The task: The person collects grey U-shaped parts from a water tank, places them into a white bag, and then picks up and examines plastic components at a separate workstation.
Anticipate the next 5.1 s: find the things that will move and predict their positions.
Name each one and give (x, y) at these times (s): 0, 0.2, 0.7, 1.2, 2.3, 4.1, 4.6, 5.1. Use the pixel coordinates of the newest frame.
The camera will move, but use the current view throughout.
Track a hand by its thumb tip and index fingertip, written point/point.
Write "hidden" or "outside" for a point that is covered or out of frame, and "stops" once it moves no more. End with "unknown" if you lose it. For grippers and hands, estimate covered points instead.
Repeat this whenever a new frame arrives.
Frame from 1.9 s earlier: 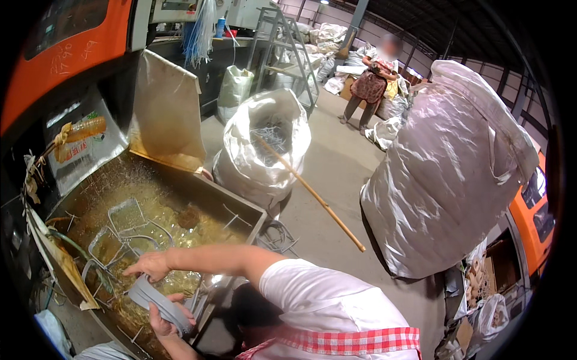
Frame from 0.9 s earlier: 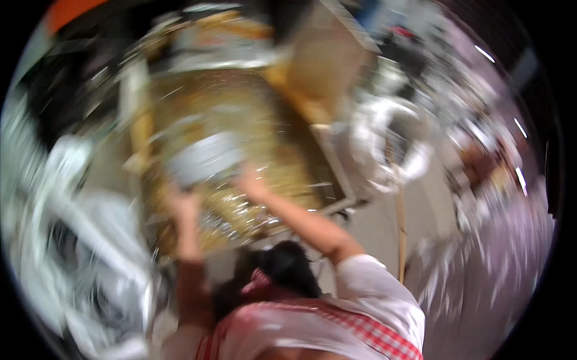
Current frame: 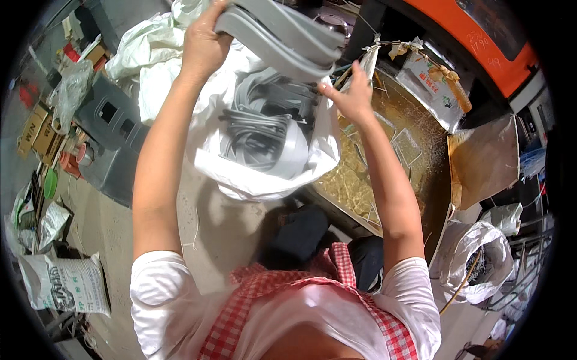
stack of grey U-shaped plastic parts: (281, 38) (294, 93) (289, 101) (285, 107) hidden hidden hidden hidden
white woven sack: (266, 144) (275, 135) (284, 127) (241, 80) stops
left hand: (240, 25)/outside (270, 69)/(290, 56) (280, 81)/(280, 79) (282, 81)/(285, 77) (396, 170)/(406, 165) unknown
right hand: (326, 91)/(349, 65) (328, 89)/(330, 91) (324, 72)/(328, 76) (380, 178)/(382, 175) (383, 241)/(384, 237) unknown

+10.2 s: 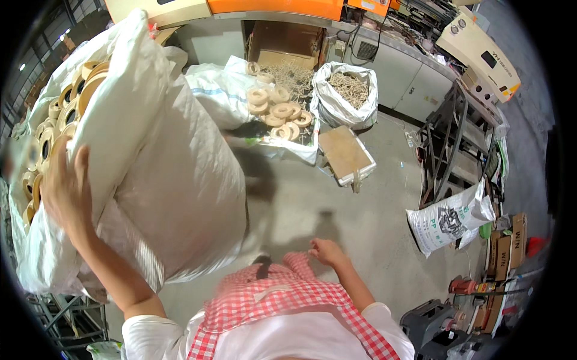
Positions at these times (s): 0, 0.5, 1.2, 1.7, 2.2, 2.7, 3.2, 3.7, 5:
beige plastic spool: (258, 95) (258, 95) (258, 95) (258, 95) (258, 95) (253, 96) (281, 98) (259, 114) (278, 116)
left hand: (81, 148)/(65, 138) (247, 122)/(237, 107) (292, 167)/(293, 173) (301, 122)/(301, 133) (323, 136)/(324, 140) (293, 117)/(290, 117) (278, 109)/(277, 109) (261, 118)/(255, 125) (285, 113)/(279, 112)
right hand: (311, 251)/(313, 242) (335, 181)/(336, 178) (350, 155)/(346, 160) (344, 110)/(346, 115) (340, 104)/(340, 109) (262, 109)/(251, 101) (284, 89)/(276, 93) (257, 133)/(251, 132) (280, 117)/(274, 115)

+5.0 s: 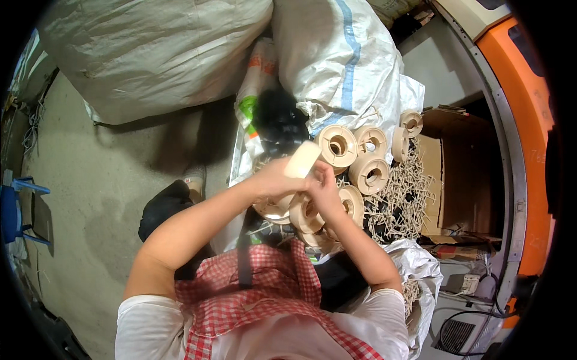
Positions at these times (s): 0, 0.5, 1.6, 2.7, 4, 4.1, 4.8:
beige plastic spool: (300, 165) (304, 169) (304, 169) (304, 169) (296, 181) (300, 178) (299, 169)
left hand: (310, 187)/(315, 169) (305, 186)/(308, 172) (304, 187)/(306, 171) stops
right hand: (303, 176)/(312, 161) (304, 194)/(308, 165) (294, 192)/(311, 163) (297, 190)/(309, 160) (294, 195)/(299, 174) (296, 189)/(303, 173) (301, 180)/(304, 173)

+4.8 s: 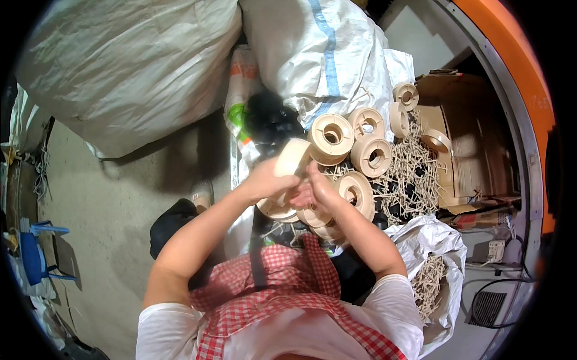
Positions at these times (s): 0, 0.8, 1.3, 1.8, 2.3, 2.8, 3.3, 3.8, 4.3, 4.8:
beige plastic spool: (290, 166) (286, 170) (288, 163) (291, 163) (288, 165) (282, 187) (297, 172) (300, 181) (288, 179) (288, 179)
left hand: (295, 179)/(296, 169) (293, 177)/(294, 169) (295, 181)/(297, 165) (294, 182)/(295, 166) (294, 182)/(296, 165) (284, 179)/(288, 177) (294, 191)/(298, 175) (299, 201)/(305, 183) (293, 191)/(295, 182) (290, 191)/(290, 175)
right hand: (298, 176)/(303, 169) (295, 189)/(296, 167) (298, 171)/(302, 163) (294, 179)/(304, 160) (297, 174)/(302, 158) (290, 204)/(279, 197) (298, 182)/(301, 167) (300, 195)/(308, 177) (291, 200)/(297, 179) (295, 186)/(304, 174)

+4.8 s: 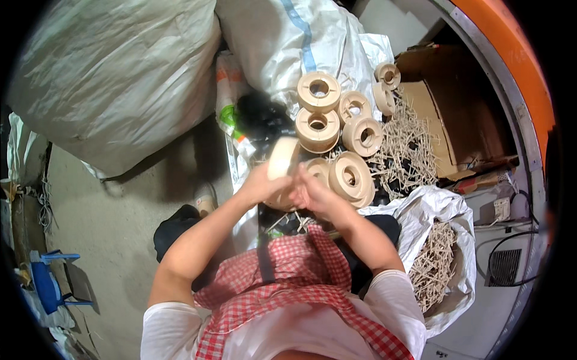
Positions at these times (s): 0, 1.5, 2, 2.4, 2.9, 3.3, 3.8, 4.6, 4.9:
beige plastic spool: (283, 165) (261, 228) stops
beige plastic spool: hidden (246, 139) (277, 150) (283, 173) (285, 161) (286, 159) (282, 174) (266, 205) (295, 228)
black round plastic cap: hidden (300, 130) (295, 144) hidden hidden hidden hidden (270, 203) (296, 227)
left hand: (287, 176)/(285, 162) (263, 144)/(250, 134) (284, 155)/(281, 140) (285, 158)/(290, 153) (290, 165)/(290, 151) (291, 169)/(289, 151) (286, 167)/(285, 162) (270, 182)/(268, 170) (272, 200)/(265, 194)
right hand: (292, 171)/(298, 161) (301, 141)/(303, 115) (288, 156)/(299, 125) (293, 188)/(278, 161) (291, 182)/(294, 149) (291, 178)/(296, 154) (286, 177)/(288, 166) (291, 176)/(301, 167) (295, 169)/(304, 160)

